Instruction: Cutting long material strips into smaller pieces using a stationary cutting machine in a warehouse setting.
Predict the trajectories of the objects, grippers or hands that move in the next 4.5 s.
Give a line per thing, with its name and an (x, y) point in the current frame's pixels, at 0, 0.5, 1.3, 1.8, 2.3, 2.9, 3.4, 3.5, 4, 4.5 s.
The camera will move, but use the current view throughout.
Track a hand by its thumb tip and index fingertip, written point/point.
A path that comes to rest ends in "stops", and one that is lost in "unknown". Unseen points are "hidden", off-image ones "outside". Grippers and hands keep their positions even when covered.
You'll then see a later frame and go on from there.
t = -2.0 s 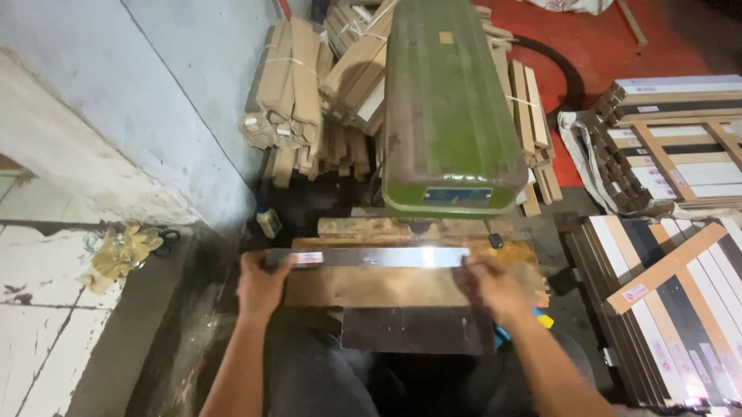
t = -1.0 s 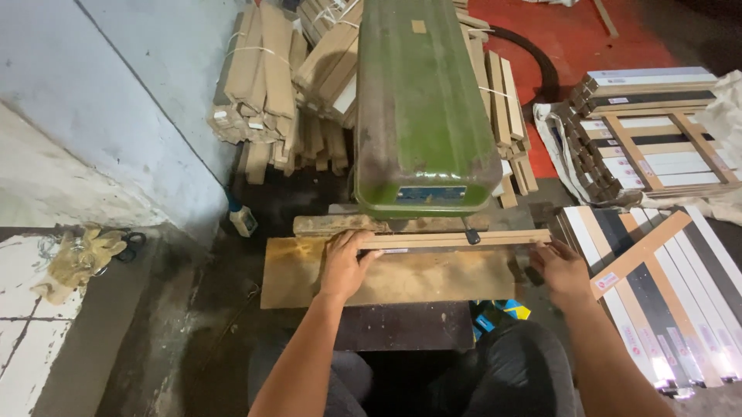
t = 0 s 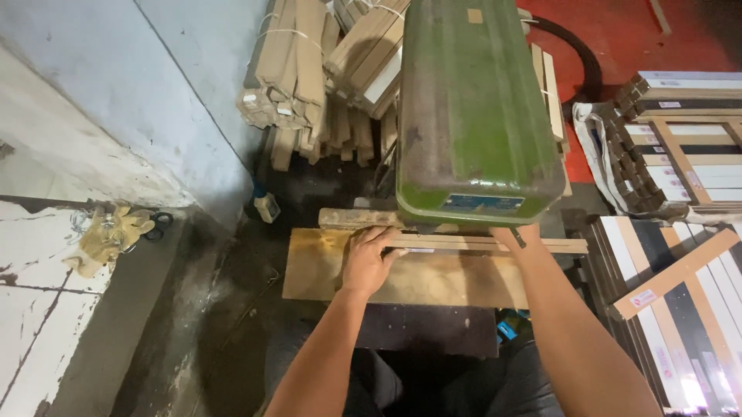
pair of dark-faced wooden strips: (478, 244) (474, 242) (475, 239) (479, 239) (473, 240) (435, 260) (360, 239) stops
drill press feed handle with black knobs: (517, 235) (503, 238) (504, 242) (524, 233) (507, 241) stops
left hand: (398, 248)/(398, 231) (401, 250)/(397, 231) (398, 242)/(391, 234) (397, 242)/(393, 232) (400, 244)/(393, 234) (356, 264)/(346, 242) (364, 255)/(358, 230) (402, 259)/(395, 233) (416, 250)/(406, 232) (417, 248)/(406, 233)
right hand: (498, 236)/(498, 246) (485, 261)/(482, 260) (517, 240)/(499, 254) (487, 224)/(490, 209) (542, 243)/(528, 241) (535, 286)/(531, 262) (441, 256)/(447, 239) (440, 256)/(447, 237) (442, 255)/(452, 235) (522, 241)/(506, 251)

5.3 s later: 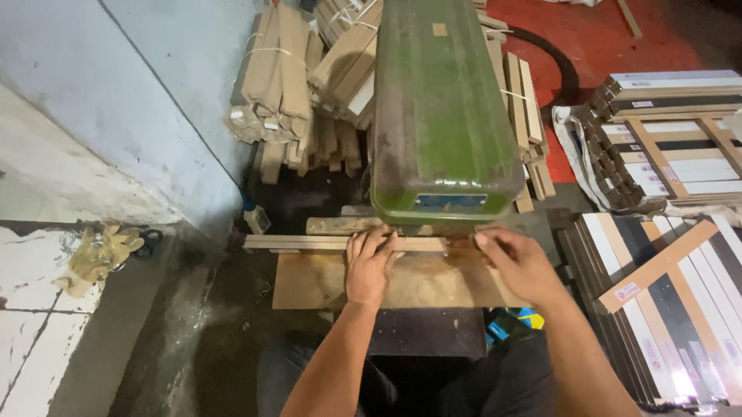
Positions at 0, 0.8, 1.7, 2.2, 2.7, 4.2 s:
pair of dark-faced wooden strips: (345, 243) (346, 238) (343, 242) (495, 357) outside outside
drill press feed handle with black knobs: (477, 235) (497, 232) stops
left hand: (401, 251)/(396, 235) (401, 245)/(394, 232) (349, 252)/(348, 232) unknown
right hand: (481, 233)/(476, 238) (474, 237)/(482, 255) (509, 306)/(498, 299) (552, 414)/(549, 379) outside outside

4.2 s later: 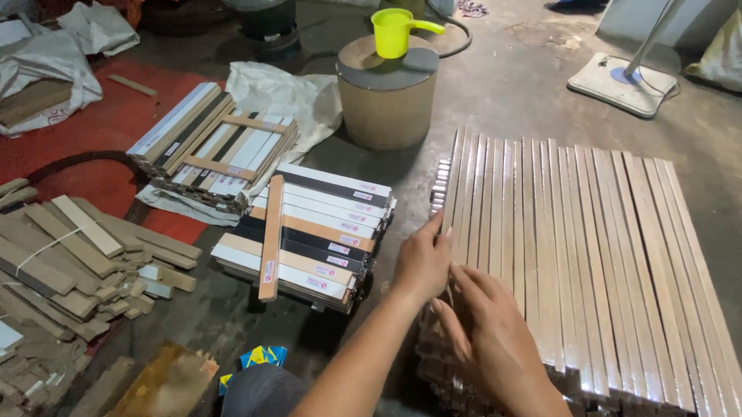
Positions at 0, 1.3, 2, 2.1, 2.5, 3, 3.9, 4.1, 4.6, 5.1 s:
pair of orange wood-grain strips with sticker: (271, 236) (273, 238) (268, 257) (266, 267) (213, 389) outside outside outside outside outside
left hand: (447, 230)/(441, 211) (259, 310)/(256, 309) (239, 324)/(256, 324) (227, 345)/(240, 342) outside outside outside outside outside outside
right hand: (434, 308)/(449, 262) (267, 290)/(276, 302) (262, 320)/(260, 328) (262, 309)/(261, 317) (227, 304)/(254, 279) (114, 405)/(141, 384) (139, 381)/(148, 371) stops

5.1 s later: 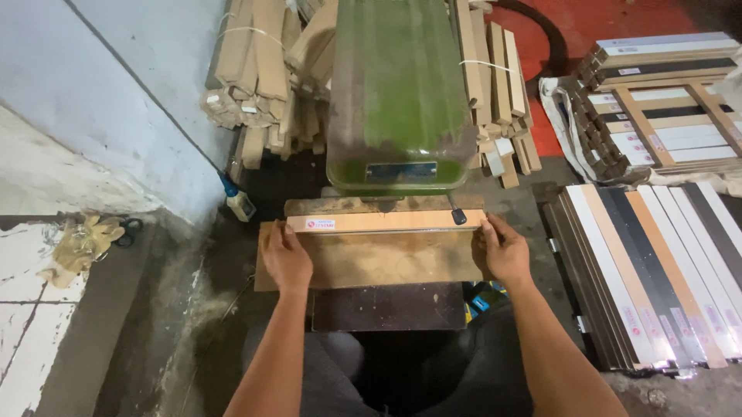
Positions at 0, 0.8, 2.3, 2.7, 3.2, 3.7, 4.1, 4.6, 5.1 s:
drill press feed handle with black knobs: (458, 213) (458, 213) (457, 208) (481, 180) (468, 194) (480, 181) (442, 207) (491, 170) (465, 211)
left hand: (288, 231)/(280, 224) (366, 243)/(366, 223) (370, 231)/(368, 226) (368, 231)/(364, 226) (369, 232)/(363, 225) (367, 233)/(369, 223) (366, 233)/(369, 224) (367, 230)/(370, 225) (370, 228)/(366, 225)
right hand: (485, 226)/(487, 220) (485, 227)/(489, 222) (462, 104)/(455, 91) (485, 183)/(479, 164) (473, 213)/(467, 195) (475, 187)/(476, 176) (483, 126)/(481, 121) (471, 153)/(469, 143) (483, 213)/(487, 212)

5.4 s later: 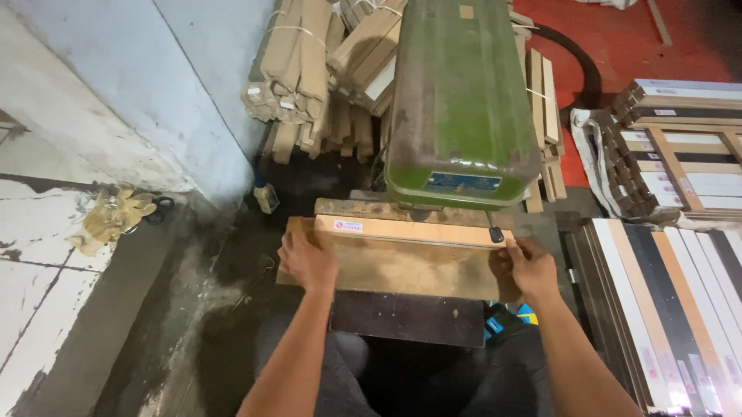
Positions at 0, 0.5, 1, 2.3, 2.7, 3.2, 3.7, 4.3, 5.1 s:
pair of orange wood-grain strips with sticker: (414, 232) (450, 239) (456, 234) stops
drill press feed handle with black knobs: (495, 232) (495, 232) (495, 232) (491, 231) (498, 231) (515, 216) (511, 217) (529, 190) (500, 224)
left hand: (321, 223)/(309, 222) (352, 233)/(347, 236) (360, 230)/(358, 232) (397, 252)/(400, 230) (398, 255)/(400, 232) (399, 254)/(401, 232) (401, 255)/(404, 235) (401, 251)/(404, 235) (399, 247)/(404, 235)
right hand: (511, 242)/(511, 245) (547, 250)/(548, 252) (555, 250)/(557, 252) (481, 142)/(465, 152) (525, 124)/(522, 125) (514, 243)/(518, 213) (513, 245)/(514, 217) (528, 196)/(534, 184) (494, 206)/(487, 213)

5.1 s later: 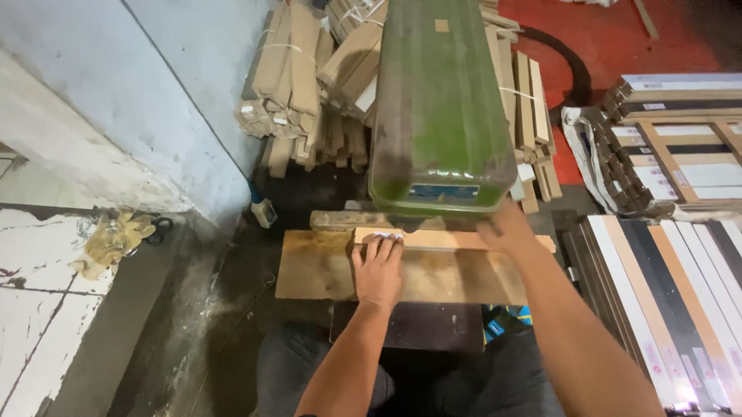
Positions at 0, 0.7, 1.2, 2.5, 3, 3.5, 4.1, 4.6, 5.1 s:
pair of orange wood-grain strips with sticker: (453, 240) (454, 241) (492, 244) (490, 241) (496, 240) (495, 242) (498, 247) stops
drill press feed handle with black knobs: (494, 226) (480, 236) (480, 236) (475, 235) (482, 239) (478, 240) (498, 219) (500, 220) (518, 181)
left hand: (395, 254)/(400, 241) (360, 238)/(358, 243) (391, 238)/(393, 238) stops
right hand: (486, 209)/(480, 216) (553, 248)/(551, 250) (592, 252)/(588, 256) (474, 236)/(471, 237) (461, 141)/(459, 142) (523, 167)/(515, 133) (499, 240)/(504, 212) (499, 240)/(504, 214) (518, 187)/(522, 174)

